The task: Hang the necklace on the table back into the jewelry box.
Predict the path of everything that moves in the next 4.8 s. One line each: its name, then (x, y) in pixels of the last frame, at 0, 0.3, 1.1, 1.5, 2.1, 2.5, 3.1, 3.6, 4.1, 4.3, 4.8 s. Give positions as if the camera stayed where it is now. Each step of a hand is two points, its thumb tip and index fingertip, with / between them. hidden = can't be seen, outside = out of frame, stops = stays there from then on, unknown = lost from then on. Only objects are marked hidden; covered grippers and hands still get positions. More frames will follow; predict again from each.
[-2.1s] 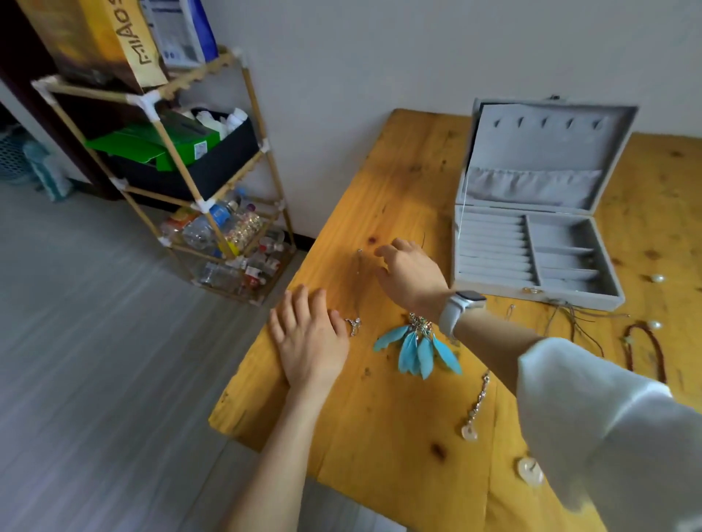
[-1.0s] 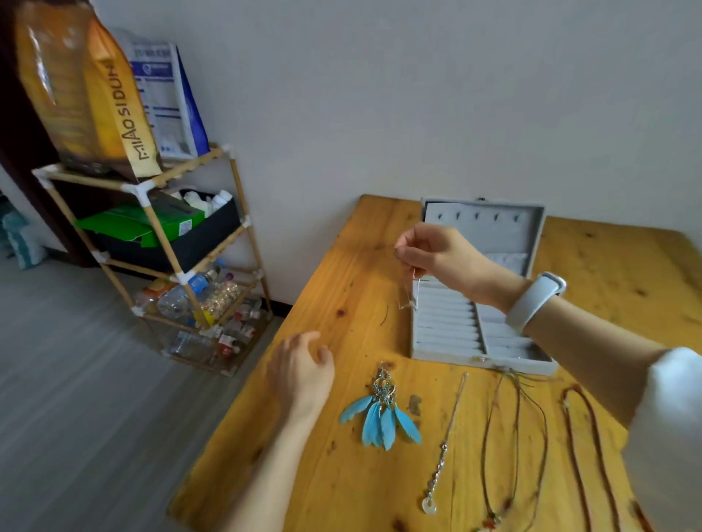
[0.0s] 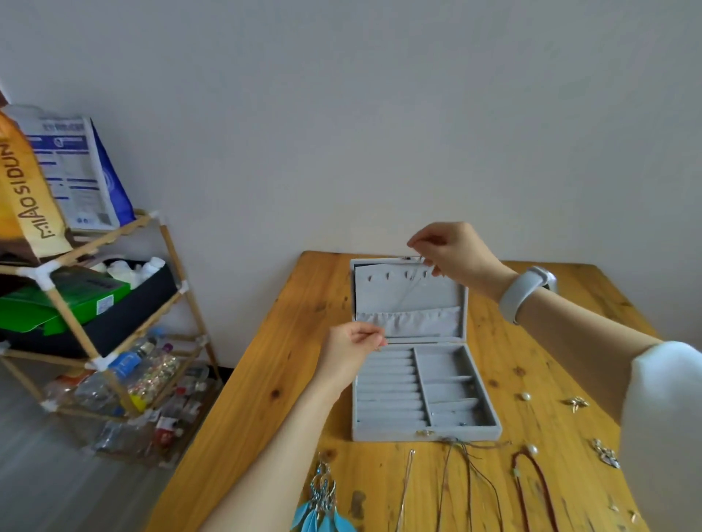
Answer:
thin silver pendant necklace: (404, 295) (397, 258) (387, 258) (395, 270) (401, 268) (400, 268) (383, 289) (383, 284) (375, 280) (374, 283) (372, 294)
left hand: (379, 336)/(385, 332) (379, 294)/(378, 291) (384, 306)/(365, 303) (380, 314)/(372, 313) (377, 310)/(368, 316) (381, 308)/(369, 319) (376, 283)/(372, 275) (364, 279)/(365, 282) (361, 278)/(360, 285) (360, 282)/(359, 290) (350, 323)/(348, 320)
right hand: (420, 242)/(408, 245) (412, 209)/(405, 207) (401, 216)/(394, 214) (404, 232)/(395, 227) (414, 228)/(403, 222) (410, 223)/(401, 216) (384, 267)/(373, 259) (396, 279)/(384, 276) (389, 262)/(391, 266) (387, 268)/(393, 273) (388, 333)/(383, 326)

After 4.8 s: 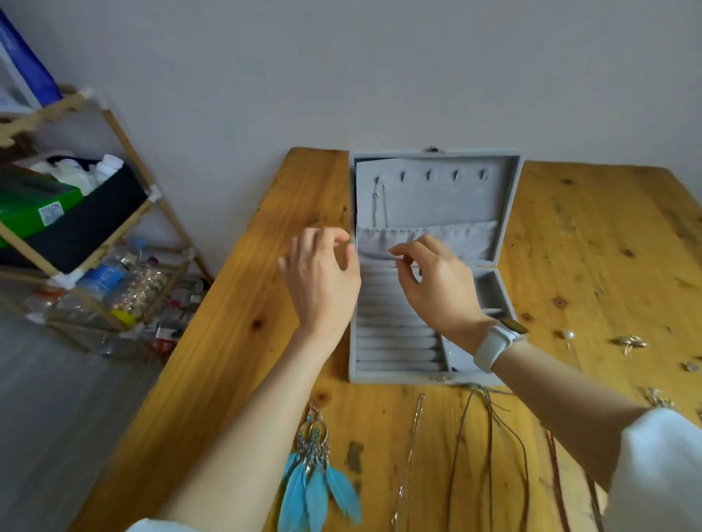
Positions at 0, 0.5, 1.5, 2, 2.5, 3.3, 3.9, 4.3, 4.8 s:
blue feather jewelry: (314, 472) (314, 472) (323, 451) (330, 426) (338, 400) (377, 368) (402, 361) (412, 370) (408, 304)
left hand: (348, 245)/(346, 241) (265, 398)/(261, 377) (320, 403)/(325, 394) (303, 385)/(310, 383) (307, 361)/(318, 358) (308, 355)/(321, 364) (349, 314)/(363, 316) (364, 309)/(381, 304) (364, 257)/(371, 251)
right hand: (399, 258)/(392, 248) (322, 401)/(317, 383) (320, 390)/(314, 383) (362, 373)/(352, 369) (390, 363)/(399, 370) (426, 331)/(412, 335) (443, 313)/(440, 325) (446, 314)/(449, 332) (450, 237)/(449, 243)

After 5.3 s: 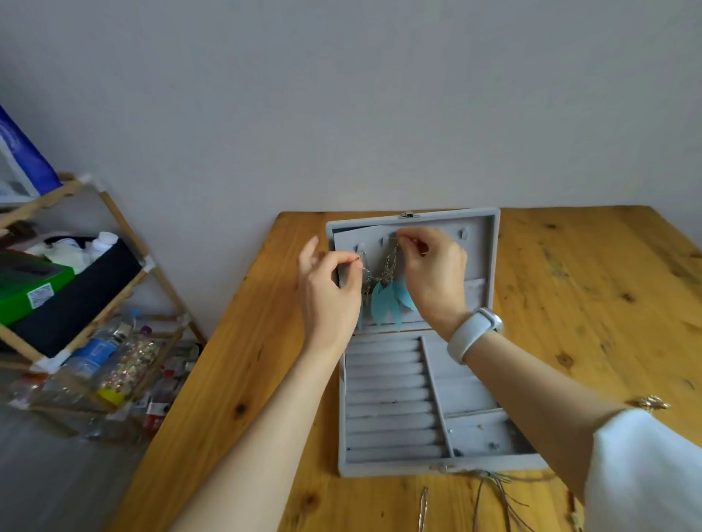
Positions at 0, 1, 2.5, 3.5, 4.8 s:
blue feather jewelry: (386, 291) (370, 297) (393, 287) (396, 278) (399, 291)
left hand: (355, 263)/(357, 261) (353, 265)/(353, 261) (358, 261)/(360, 261) (371, 263)/(375, 262) (371, 247)/(375, 249)
right hand: (406, 236)/(397, 230) (388, 256)/(392, 241) (407, 302)/(403, 274) (419, 283)/(419, 273) (432, 325)/(417, 292)

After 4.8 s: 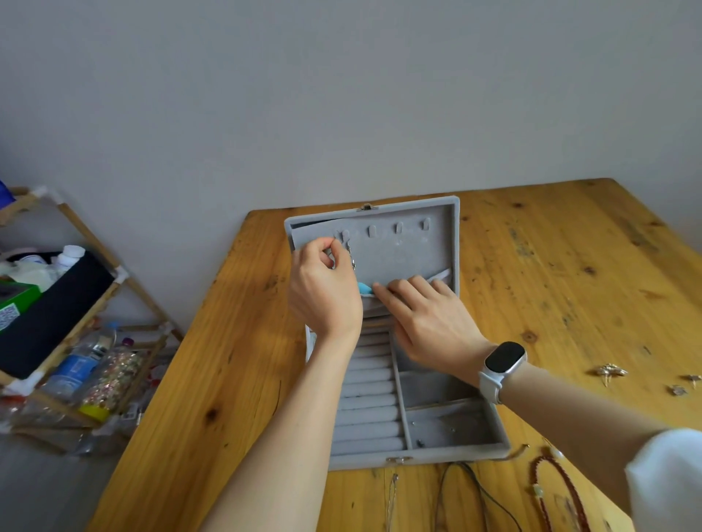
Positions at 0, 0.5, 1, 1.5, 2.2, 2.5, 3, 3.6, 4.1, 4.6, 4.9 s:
blue feather jewelry: (361, 283) (367, 287) (367, 287) (364, 284) (346, 275) stops
dark cord necklace with white disc pendant: (472, 497) (472, 497) (472, 497) (472, 497) (472, 497) (472, 497) (472, 497) outside (431, 396) (407, 186) (386, 215)
left hand: (328, 241)/(333, 244) (330, 237)/(338, 241) (333, 238)/(335, 244) (343, 252)/(333, 244) (348, 299)/(343, 277) (351, 319)/(345, 281) (320, 505)/(318, 464) outside/(321, 503) (348, 380)/(349, 351) (392, 299)/(386, 262) (391, 315)/(388, 299)
right hand: (397, 314)/(381, 282) (402, 325)/(385, 290) (408, 330)/(386, 292) (411, 326)/(389, 293) (415, 336)/(393, 302) (410, 328)/(392, 302) (447, 488)/(422, 452) (470, 488)/(468, 483) (470, 295)/(423, 293) (453, 115)/(423, 106) (424, 152)/(404, 144)

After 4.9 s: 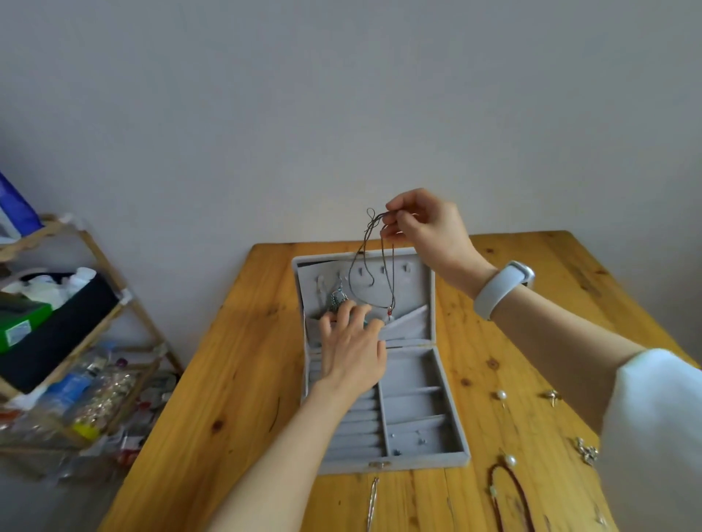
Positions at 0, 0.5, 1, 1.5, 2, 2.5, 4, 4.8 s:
dark cord necklace with white disc pendant: (375, 261) (384, 284) (410, 279) (397, 281) (395, 277) (394, 273) (389, 265) (384, 275)
left hand: (377, 341)/(376, 328) (368, 331)/(374, 319) (409, 283)/(406, 281) (371, 288)/(373, 272) (351, 282)/(355, 273) (348, 276)/(354, 280) (375, 264)/(371, 269) (367, 295)/(364, 292)
right hand: (405, 215)/(389, 210) (415, 263)/(405, 265) (425, 258)/(417, 254) (431, 261)/(419, 256) (437, 255)/(428, 251) (444, 250)/(433, 254) (404, 256)/(406, 261) (411, 289)/(408, 285)

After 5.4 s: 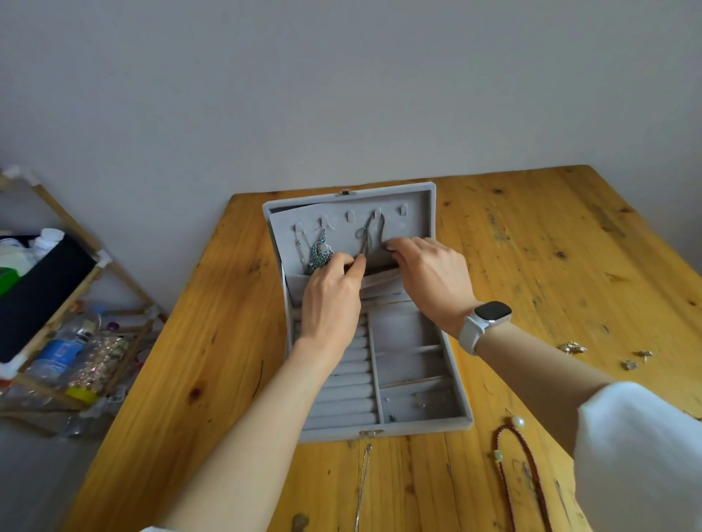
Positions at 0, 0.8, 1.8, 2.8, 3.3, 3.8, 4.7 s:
red-brown braided necklace: (520, 480) (520, 480) (520, 480) (520, 480) outside hidden (461, 126)
left hand: (338, 284)/(355, 261) (346, 271)/(361, 260) (340, 296)/(352, 294) (359, 319)/(364, 290) (471, 521)/(469, 476) (521, 466)/(518, 422) (414, 191)/(416, 203)
right hand: (406, 263)/(397, 247) (407, 271)/(404, 271) (409, 284)/(399, 273) (444, 311)/(426, 299) (520, 435)/(512, 422) (519, 333)/(505, 343) (494, 80)/(485, 74)

